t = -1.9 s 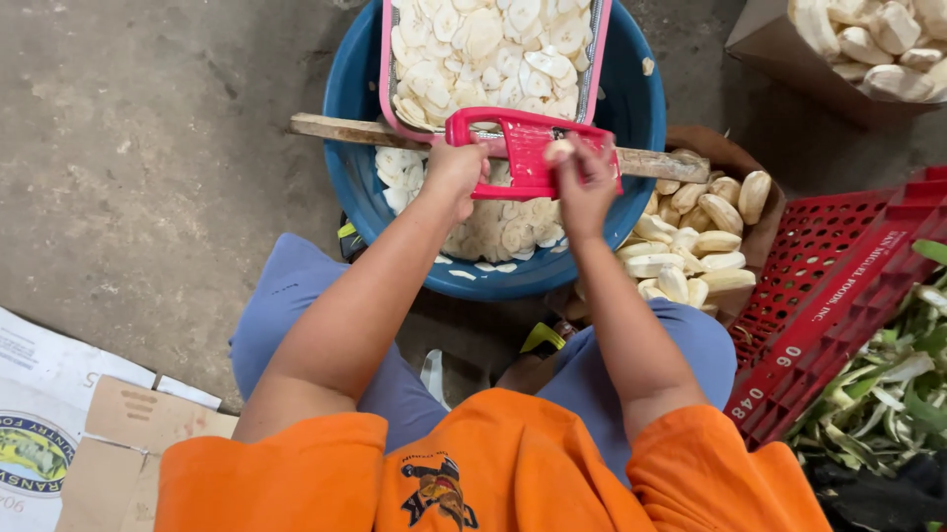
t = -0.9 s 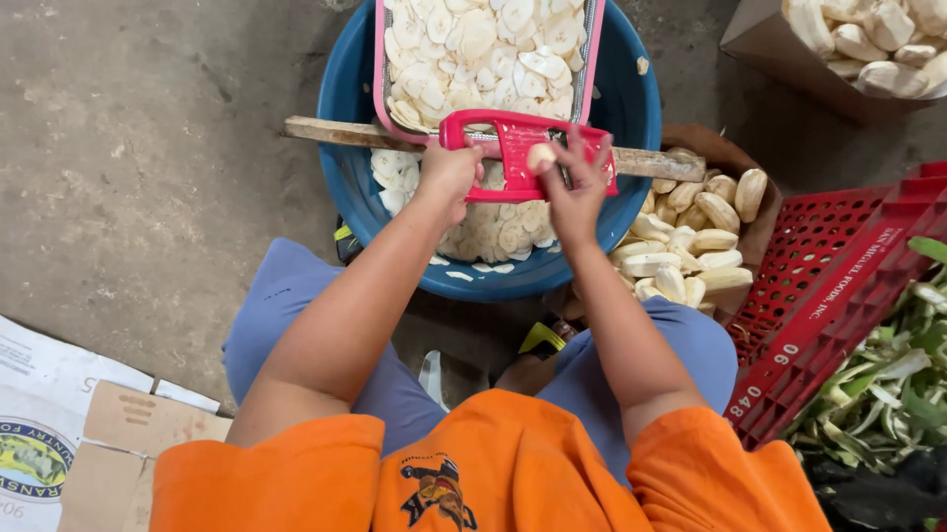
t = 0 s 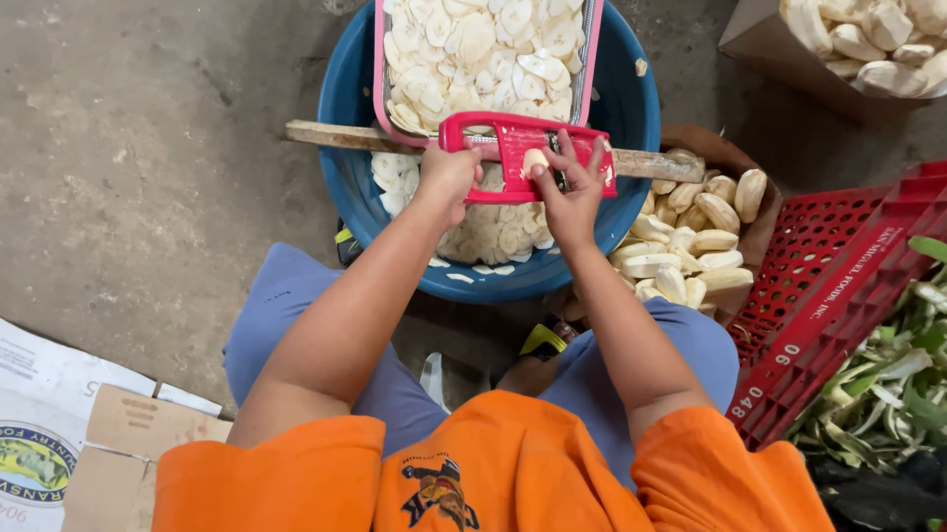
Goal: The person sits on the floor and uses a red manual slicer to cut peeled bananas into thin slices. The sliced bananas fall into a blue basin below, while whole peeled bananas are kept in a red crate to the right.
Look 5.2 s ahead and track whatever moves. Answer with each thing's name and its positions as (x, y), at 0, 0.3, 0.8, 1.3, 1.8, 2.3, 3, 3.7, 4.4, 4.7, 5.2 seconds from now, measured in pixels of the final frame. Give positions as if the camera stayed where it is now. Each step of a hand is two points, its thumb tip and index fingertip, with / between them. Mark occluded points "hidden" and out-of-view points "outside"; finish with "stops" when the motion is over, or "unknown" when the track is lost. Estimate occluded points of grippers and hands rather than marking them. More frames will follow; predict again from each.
small peeled banana stub: (534, 161) (530, 164) (557, 151) (546, 155) (569, 151) hidden hidden hidden hidden hidden hidden
left hand: (479, 149)/(473, 145) (479, 151)/(474, 148) (482, 149)/(477, 144) (483, 151)/(476, 146) (484, 154)/(478, 147) (490, 173)/(490, 157) stops
right hand: (546, 160)/(556, 148) (540, 162)/(547, 151) (560, 152)/(567, 142) (551, 157)/(557, 149) (604, 135)/(607, 124) (604, 109)/(626, 82) (596, 109)/(627, 88) (604, 109)/(637, 88) (565, 129)/(591, 82) (598, 112)/(632, 87) (562, 123)/(600, 84)

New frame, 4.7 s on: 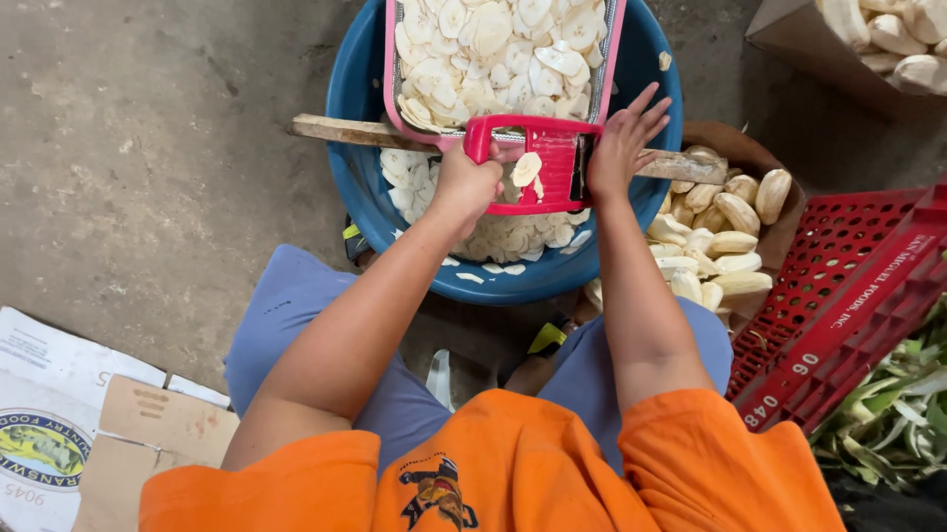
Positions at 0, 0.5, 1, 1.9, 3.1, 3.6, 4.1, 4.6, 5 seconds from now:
red plastic mandoline slicer: (547, 164) (546, 163) (543, 163) (540, 158) (545, 163) (544, 162) (562, 154) stops
small peeled banana stub: hidden hidden hidden (589, 157) hidden (635, 225) hidden hidden hidden
left hand: (500, 171)/(501, 155) (496, 168)/(494, 153) (494, 168)/(494, 154) (494, 163)/(491, 147) (498, 156)/(493, 141) (493, 155)/(490, 140) (505, 145)/(501, 126) (504, 148)/(497, 123) (500, 149)/(493, 125)
right hand: (612, 109)/(648, 83) (575, 122)/(615, 81) (582, 113)/(618, 83) (640, 113)/(643, 76) (565, 220)/(556, 235) (664, 185)/(646, 162) (755, 266)/(770, 251) (692, 214)/(709, 205) (708, 198)/(717, 195)

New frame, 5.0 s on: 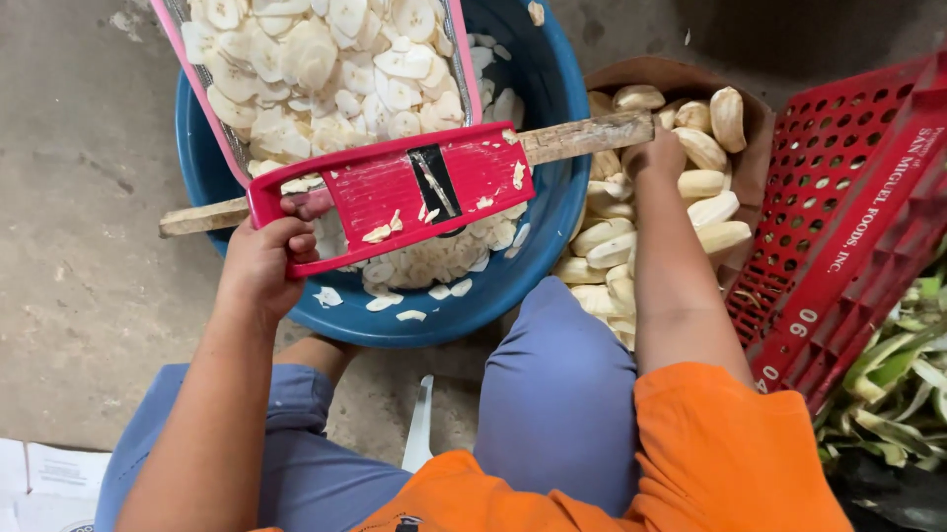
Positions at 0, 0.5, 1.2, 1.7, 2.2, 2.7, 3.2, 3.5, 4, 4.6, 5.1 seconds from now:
red plastic mandoline slicer: (394, 192) (343, 196) (352, 241) (383, 232) (364, 233) (351, 249) (351, 251) (356, 250) (356, 255) (351, 255) (343, 251)
whole peeled banana: hidden (653, 137) (415, 232) (466, 210) (408, 245) (454, 200) (408, 243) (399, 249) (468, 205) (444, 214) (418, 222)
left hand: (312, 226)/(289, 203) (272, 224)/(244, 209) (305, 256)/(290, 240) (331, 241)/(326, 230) (318, 227)/(313, 225) (248, 223)/(291, 248) (252, 225)/(293, 254) (253, 226)/(292, 256) (249, 232)/(292, 259) (249, 226)/(290, 248) (241, 221)/(286, 249)
right hand: (632, 147)/(644, 137) (691, 130)/(685, 109) (411, 211)/(428, 193) (452, 211)/(477, 182) (402, 246)/(436, 208) (435, 210)/(465, 168) (397, 254)/(430, 212) (392, 255)/(424, 211) (447, 209)/(479, 181) (426, 221)/(461, 187) (410, 225)/(442, 189)

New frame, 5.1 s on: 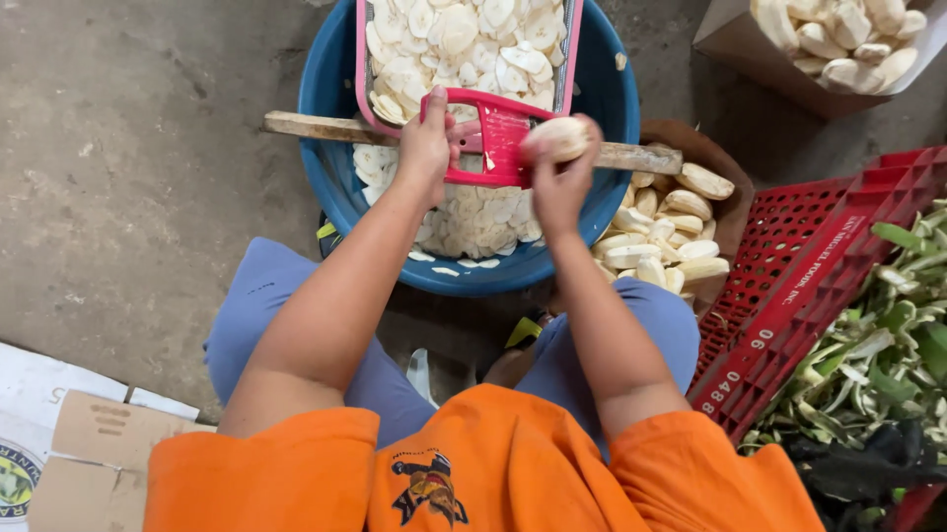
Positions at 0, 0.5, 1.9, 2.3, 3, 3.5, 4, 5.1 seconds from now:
whole peeled banana: (556, 140) (576, 140) (594, 143) (554, 145) (545, 141) (573, 140) (543, 154) (567, 140)
right hand: (550, 140)/(586, 119) (569, 140)/(602, 117) (582, 138)/(619, 130) (560, 151)/(584, 125) (554, 149)/(572, 130) (576, 141)/(598, 124) (550, 158)/(571, 137) (567, 145)/(589, 128)

